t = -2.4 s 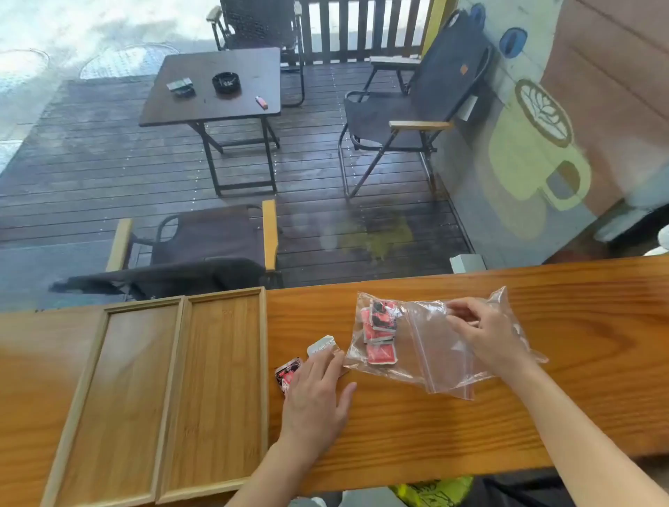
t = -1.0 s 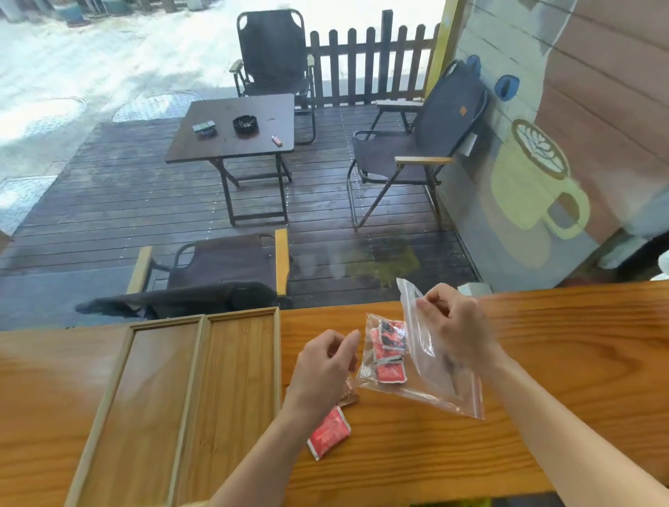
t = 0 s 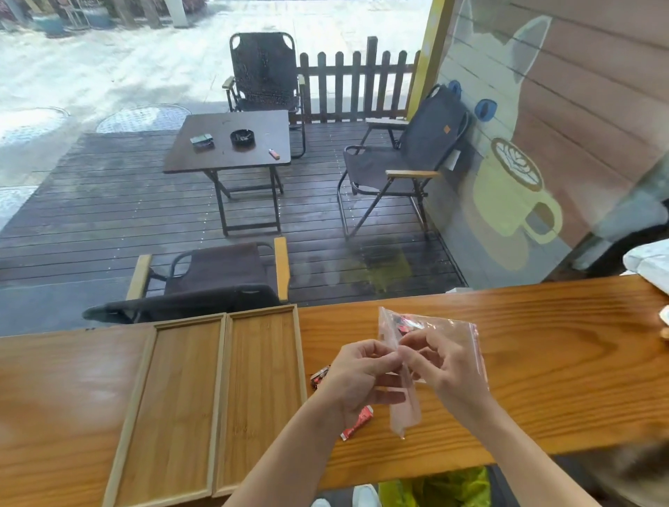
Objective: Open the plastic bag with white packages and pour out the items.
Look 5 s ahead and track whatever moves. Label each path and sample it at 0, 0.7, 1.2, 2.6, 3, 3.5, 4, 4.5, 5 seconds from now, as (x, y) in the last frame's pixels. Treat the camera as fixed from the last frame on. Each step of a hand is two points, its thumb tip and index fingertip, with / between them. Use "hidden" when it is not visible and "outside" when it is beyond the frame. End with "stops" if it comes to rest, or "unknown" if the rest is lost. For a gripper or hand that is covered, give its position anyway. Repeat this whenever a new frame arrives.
clear zip bag for white packets: (399, 376) (414, 375) (408, 366) (402, 391) (407, 383) (408, 374) (373, 390) (279, 405) (266, 385)
bunch of white and brown packets: hidden hidden hidden (399, 397) (401, 383) (407, 389) (360, 413) (279, 433) (279, 425)
left hand: (408, 356)/(407, 359) (437, 350)/(429, 361) (430, 372)/(428, 395) (370, 353)/(372, 371) (388, 366)/(380, 347) (406, 396)/(398, 405) (339, 401)/(351, 395) (233, 396)/(239, 393) (222, 342)/(210, 334)
right hand: (396, 351)/(395, 347) (431, 374)/(432, 386) (418, 380)/(420, 396) (436, 364)/(458, 395) (429, 356)/(446, 387) (416, 364)/(435, 395) (390, 385)/(380, 363) (299, 369)/(301, 374) (280, 327)/(279, 331)

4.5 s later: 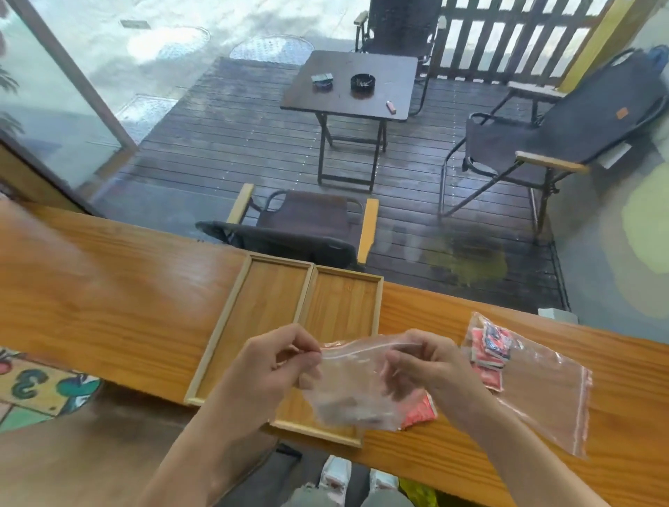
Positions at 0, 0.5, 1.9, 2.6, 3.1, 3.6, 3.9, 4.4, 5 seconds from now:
clear zip bag for white packets: (358, 384) (339, 350) (339, 351) (337, 368) (344, 321) (380, 340) (416, 360) (506, 379) (641, 467)
bunch of white and brown packets: (350, 410) (341, 391) (339, 365) (335, 329) (338, 331) (350, 331) stops
left hand: (316, 357)/(325, 359) (309, 295)/(299, 283) (312, 376)/(313, 390) (308, 347)/(311, 368) (305, 338)/(302, 342) (329, 335)/(329, 346) (365, 344)/(366, 356) (460, 339)/(457, 358) (461, 380)/(445, 339)
right hand: (385, 356)/(383, 358) (365, 298)/(362, 301) (362, 373)/(368, 395) (362, 348)/(362, 370) (374, 338)/(371, 349) (394, 343)/(383, 355) (429, 366)/(430, 387) (542, 368)/(536, 381) outside

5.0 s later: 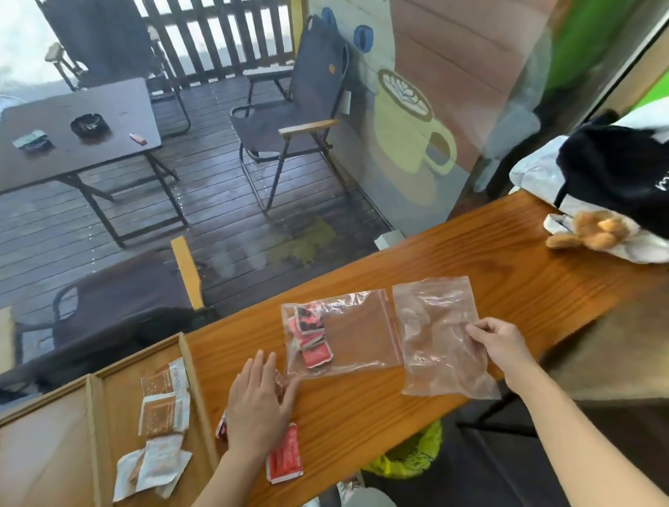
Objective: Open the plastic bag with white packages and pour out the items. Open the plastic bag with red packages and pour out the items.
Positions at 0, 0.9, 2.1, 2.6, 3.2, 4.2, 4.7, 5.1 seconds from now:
clear zip bag for red packets: (341, 332) (342, 334) (289, 336) (258, 376) (232, 392) (235, 386) (239, 403) (238, 397)
bunch of red packets: (310, 336) (310, 335) hidden hidden hidden hidden hidden (228, 405)
left hand: (297, 376)/(271, 347) (297, 381)/(273, 359) (289, 370)/(282, 339) (253, 363)/(263, 366) (264, 369)/(258, 387) (261, 382)/(262, 419) (251, 386)/(247, 371) (211, 379)/(208, 394)
right hand: (466, 327)/(464, 338) (341, 316)/(341, 288) (294, 304)/(296, 314) (268, 308)/(264, 324) (236, 410)/(242, 394) (265, 378)/(285, 401) (247, 394)/(255, 416) (282, 363)/(291, 370)

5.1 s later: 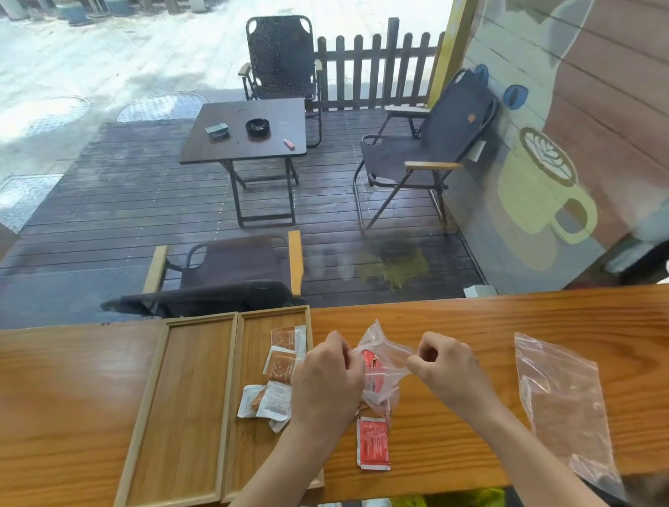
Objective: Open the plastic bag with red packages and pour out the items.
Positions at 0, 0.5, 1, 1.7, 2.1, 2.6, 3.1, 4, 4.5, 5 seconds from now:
clear zip bag for red packets: (379, 368) (376, 370) (387, 347) (310, 397) (206, 423) (178, 441) (192, 418) (177, 405) (164, 406) (171, 421)
bunch of red packets: (372, 371) (371, 370) (391, 359) (316, 419) (235, 414) (211, 486) (222, 460) (207, 438) (177, 415) (184, 365)
left hand: (359, 346)/(358, 356) (342, 338)/(337, 358) (410, 380)/(395, 365) (276, 391)/(281, 393) (149, 460)/(153, 464) (116, 412)/(119, 419) (145, 414)/(146, 417) (162, 453)/(164, 456) (134, 428)/(130, 444) (141, 453)/(149, 456)
right hand: (410, 358)/(421, 366) (414, 344)/(430, 370) (404, 329)/(423, 364) (347, 361)/(350, 369) (238, 393)/(245, 404) (193, 364)/(199, 373) (210, 373)/(219, 378) (217, 415)/(224, 427) (202, 411)/(204, 424) (204, 410)/(212, 434)

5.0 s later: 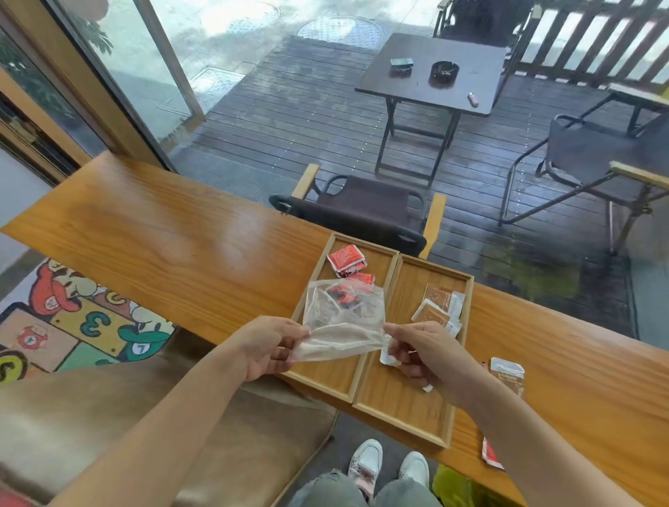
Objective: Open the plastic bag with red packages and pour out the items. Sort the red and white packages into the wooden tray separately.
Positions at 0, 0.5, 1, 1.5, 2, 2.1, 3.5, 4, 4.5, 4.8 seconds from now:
clear zip bag for red packets: (341, 321) (345, 335) (375, 336) (458, 352) outside outside outside stops
red sachet: (491, 454) (491, 454) (491, 454) (491, 454) (491, 454) (491, 454) (494, 436) (528, 435) (513, 411) (466, 394)
red and black sachet: (482, 388) (482, 388) (482, 388) (482, 388) (482, 388) (482, 388) (482, 388) (482, 388) (482, 388) (468, 373)
brown and white sachet: (507, 375) (507, 375) (507, 375) (507, 375) (507, 375) (507, 376) (507, 384) (516, 367) (487, 344) (451, 330)
left hand: (311, 333)/(314, 339) (319, 339)/(325, 354) (316, 331)/(315, 341) (422, 320)/(424, 339) (544, 373)/(534, 351) (548, 392)/(538, 355) (509, 390)/(506, 341) (519, 363)/(507, 363) (492, 345)/(482, 344) (457, 332)/(450, 330)
right hand: (380, 327)/(387, 352) (370, 332)/(365, 347) (409, 354)/(399, 362) (493, 347)/(487, 362) outside outside (475, 445)/(500, 407) (517, 430)/(533, 433) (494, 408)/(516, 409) (459, 392)/(471, 375)

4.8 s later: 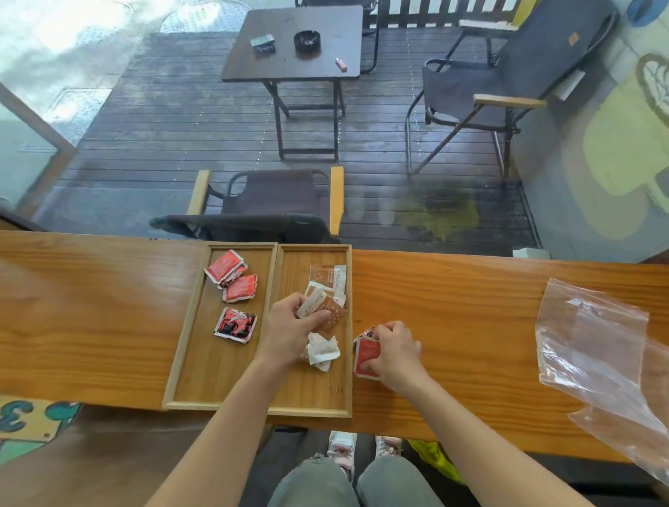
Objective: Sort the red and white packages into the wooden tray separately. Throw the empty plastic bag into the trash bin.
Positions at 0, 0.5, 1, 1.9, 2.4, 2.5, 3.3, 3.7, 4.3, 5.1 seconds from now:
clear zip bag for white packets: (632, 402) (632, 402) (632, 402) (632, 402) (632, 402) (632, 402) (632, 402) (628, 407) outside (559, 347)
red sachet: (367, 358) (380, 353) (363, 312) (237, 316) (244, 319) stops
red and black sachet: (366, 338) (370, 344) (347, 303) hidden hidden hidden hidden hidden hidden hidden
brown and white sachet: (322, 308) (306, 343) (305, 352) stops
left hand: (329, 308)/(323, 309) (299, 338)/(302, 336) (278, 343)/(270, 345) (275, 372)/(233, 360) (266, 363)/(228, 348) (263, 361)/(236, 349) (458, 346)/(442, 316) (483, 355)/(451, 316) (462, 351)/(449, 314) (464, 351)/(451, 311)
right hand: (361, 358)/(370, 338) (367, 355)/(379, 349) (348, 317)/(353, 306) (223, 327)/(231, 304) (275, 308)/(280, 283) (305, 304)/(309, 280) (626, 365)/(636, 356) (637, 385)/outside outside (586, 333)/(601, 341)

